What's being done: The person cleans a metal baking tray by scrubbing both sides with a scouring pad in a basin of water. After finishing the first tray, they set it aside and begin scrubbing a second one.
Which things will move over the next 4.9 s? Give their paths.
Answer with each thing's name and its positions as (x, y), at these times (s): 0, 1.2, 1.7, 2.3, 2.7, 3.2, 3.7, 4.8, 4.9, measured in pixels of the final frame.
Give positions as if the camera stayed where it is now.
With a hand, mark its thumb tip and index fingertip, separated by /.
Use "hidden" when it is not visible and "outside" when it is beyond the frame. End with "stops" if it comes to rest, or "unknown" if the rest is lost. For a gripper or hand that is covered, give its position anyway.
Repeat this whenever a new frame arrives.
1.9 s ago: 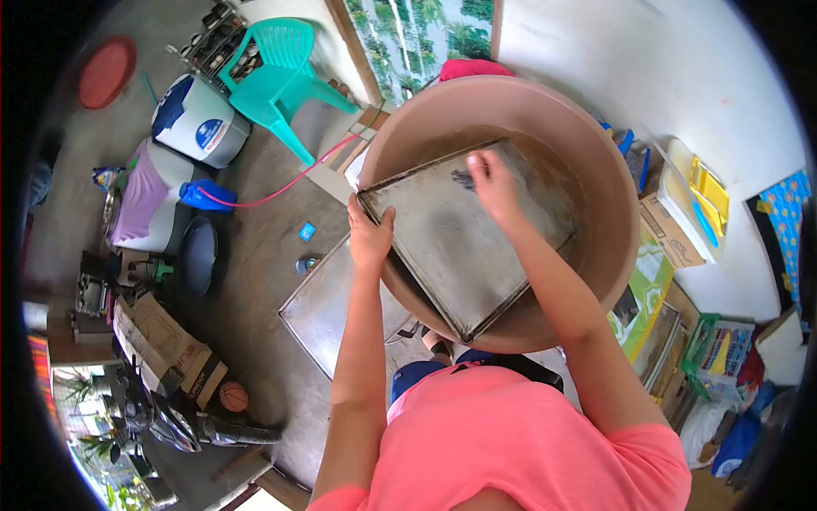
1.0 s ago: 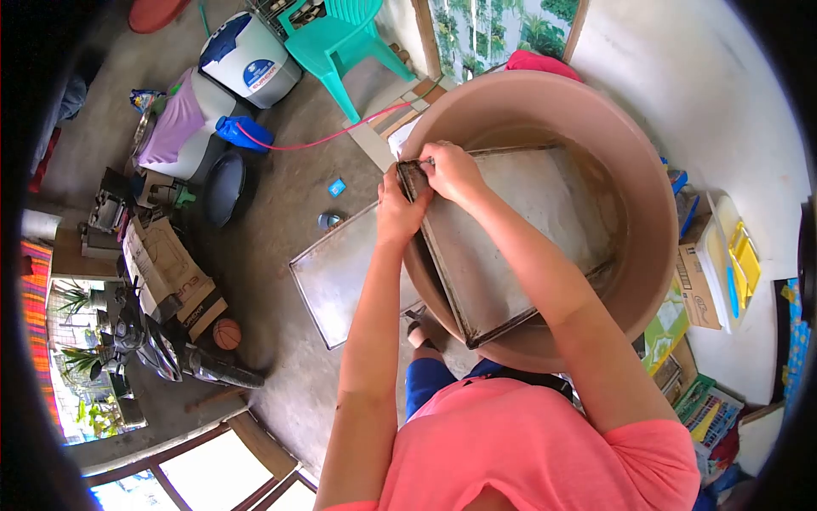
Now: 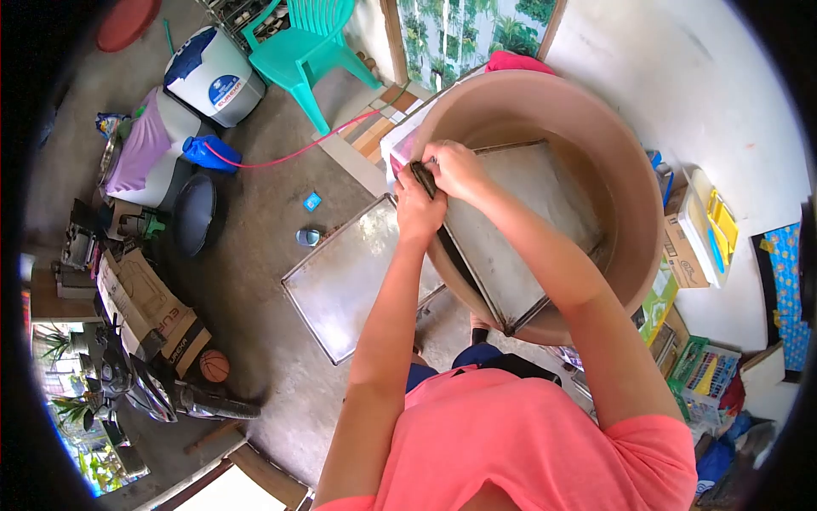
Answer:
steel wool scouring pad: (428, 166) (424, 165) (483, 153) (436, 170) (452, 168) (481, 156) (423, 166) (416, 162) (417, 163)
left hand: (439, 189)/(408, 165) (443, 194)/(409, 175) (442, 190)/(410, 173) (441, 189)/(407, 171) (438, 189)/(408, 172) (438, 188)/(407, 171) (437, 188)/(405, 167) (453, 226)/(410, 195) (451, 227)/(410, 197)
right hand: (432, 165)/(429, 161) (428, 171)/(423, 164) (477, 157)/(474, 148) (443, 169)/(438, 163) (455, 172)/(452, 166) (483, 157)/(482, 152) (421, 168)/(419, 164) (416, 170)/(416, 169) (427, 188)/(426, 186)

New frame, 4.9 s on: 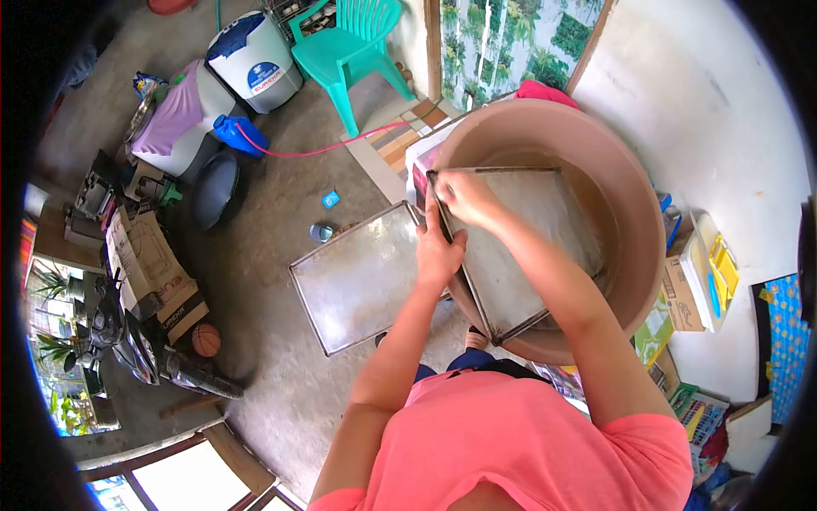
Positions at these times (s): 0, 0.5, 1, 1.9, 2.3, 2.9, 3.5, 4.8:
steel wool scouring pad: (439, 172) (443, 178) (444, 171) (445, 180) (445, 184) (463, 218) (466, 200) (455, 209)
right hand: (445, 196)/(444, 195) (440, 181)/(442, 171) (441, 173)/(439, 167) (442, 183)/(441, 179) (443, 185)/(443, 182) (459, 219)/(454, 211) (458, 198)/(458, 188) (450, 204)/(453, 200)

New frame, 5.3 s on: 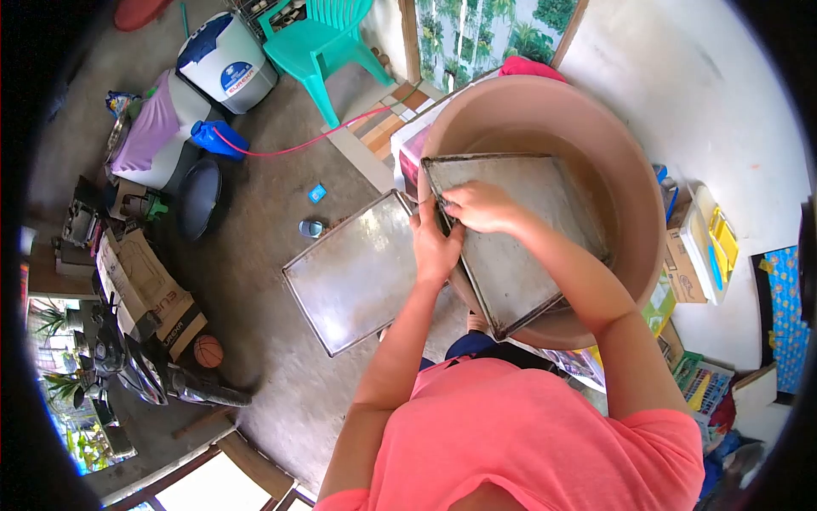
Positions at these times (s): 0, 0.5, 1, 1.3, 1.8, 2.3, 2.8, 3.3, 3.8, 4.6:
steel wool scouring pad: (451, 208) (438, 183) (445, 169) (449, 202) (450, 194) (495, 176) (452, 162) (544, 179) (562, 212) (561, 209)
right hand: (446, 205)/(446, 198) (439, 184)/(436, 179) (443, 166)/(443, 154) (447, 205)/(450, 197) (451, 194)/(456, 187) (491, 173)/(500, 169) (449, 158)/(457, 151) (544, 171)/(551, 172) (555, 219)/(562, 198) (559, 217)/(561, 201)

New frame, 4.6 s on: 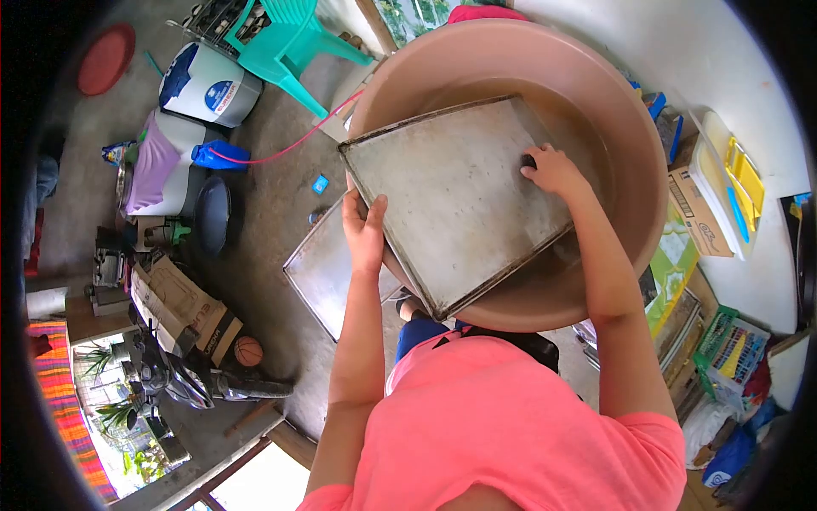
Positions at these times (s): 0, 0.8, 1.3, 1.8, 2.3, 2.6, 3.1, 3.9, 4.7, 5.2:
steel wool scouring pad: (529, 162) (538, 157) (469, 188) (430, 188) (346, 151) (343, 145) (344, 145) (346, 146) hidden hidden
left hand: (381, 199)/(371, 190) (380, 198)/(370, 191) (378, 200)/(369, 192) (379, 200)/(365, 182) (382, 203)/(354, 176) (384, 205)/(349, 175) (382, 206)/(342, 173) (385, 209)/(349, 177) stops
right hand: (527, 172)/(529, 153) (534, 168)/(544, 147) (480, 200)/(479, 183) (446, 193)/(443, 184) (351, 157)/(347, 150) (348, 156)/(344, 150) (421, 126)/(412, 119) (352, 155)/(345, 151) (376, 146)/(368, 142) (352, 155)/(344, 153)

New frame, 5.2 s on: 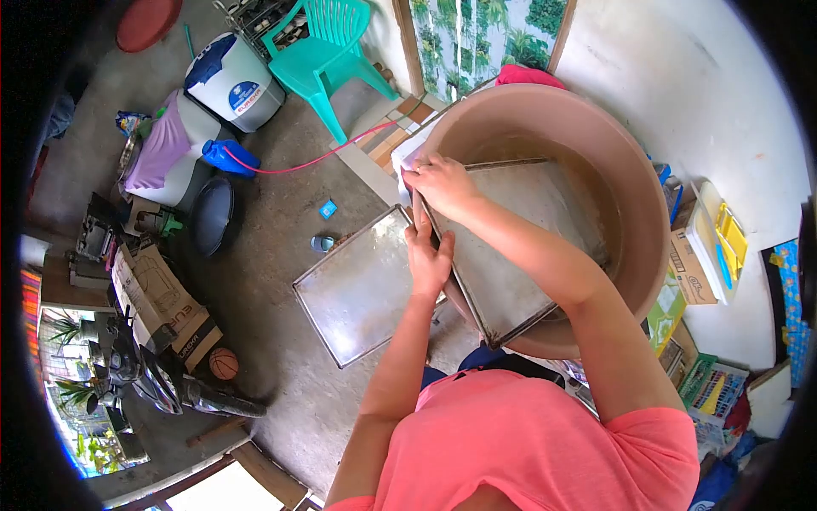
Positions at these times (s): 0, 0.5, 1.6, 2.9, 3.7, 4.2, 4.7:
steel wool scouring pad: hidden (423, 177) (430, 192) (424, 195) (439, 198) (437, 207) (447, 193)
right hand: (424, 182)/(416, 179) (432, 182)/(424, 177) (430, 190)/(429, 183) (427, 194)/(422, 187) (439, 210)/(430, 195) (438, 202)/(439, 200) (447, 196)/(446, 187)

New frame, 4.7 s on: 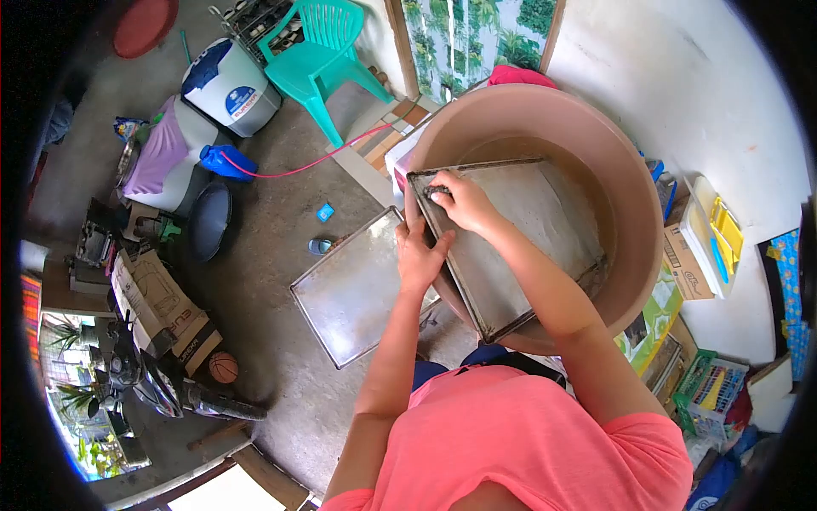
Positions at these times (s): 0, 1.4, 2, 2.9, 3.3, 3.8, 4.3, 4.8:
metal baking tray: (506, 241) (500, 227) (498, 226) (502, 228) (505, 225) (502, 216) stops
steel wool scouring pad: (438, 193) (419, 184) (434, 152) (489, 151) (415, 154) (474, 154) (445, 180) (496, 169)
left hand: (449, 240)/(422, 214) (452, 259)/(434, 250) (452, 255)/(438, 249) (451, 255)/(436, 245) (450, 254)/(431, 235) stops
right hand: (438, 196)/(436, 187) (421, 186)/(421, 185) (441, 154)/(434, 147) (493, 153)/(492, 140) (424, 154)/(422, 144) (476, 153)/(475, 149) (442, 184)/(445, 176) (493, 171)/(495, 162)

